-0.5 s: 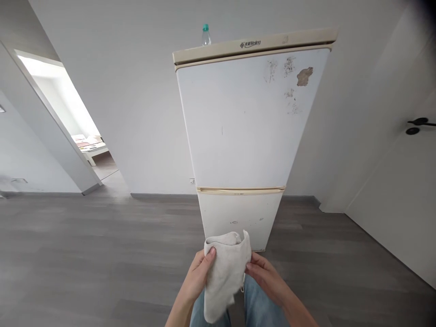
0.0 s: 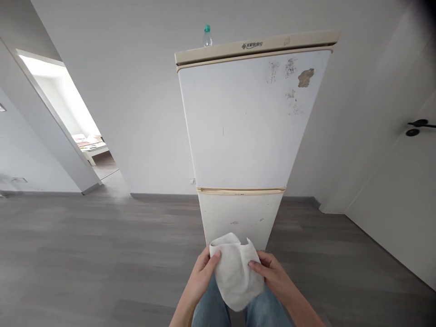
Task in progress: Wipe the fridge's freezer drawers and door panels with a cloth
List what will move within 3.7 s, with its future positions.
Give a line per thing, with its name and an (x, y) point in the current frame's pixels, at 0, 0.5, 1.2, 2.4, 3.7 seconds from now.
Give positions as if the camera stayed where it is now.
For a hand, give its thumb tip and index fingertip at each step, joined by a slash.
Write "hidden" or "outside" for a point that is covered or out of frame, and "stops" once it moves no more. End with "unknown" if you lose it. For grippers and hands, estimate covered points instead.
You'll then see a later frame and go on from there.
white cleaning cloth: (236, 270) (234, 261) (235, 266) (240, 261) (246, 269)
left hand: (216, 251)/(222, 244) (215, 262)/(216, 265) (214, 252)/(213, 234) (234, 263)/(241, 254) (231, 255)/(238, 250)
right hand: (250, 259)/(239, 254) (250, 255)/(242, 253) (251, 249)/(244, 244) (260, 252)/(260, 236) (260, 240)/(259, 237)

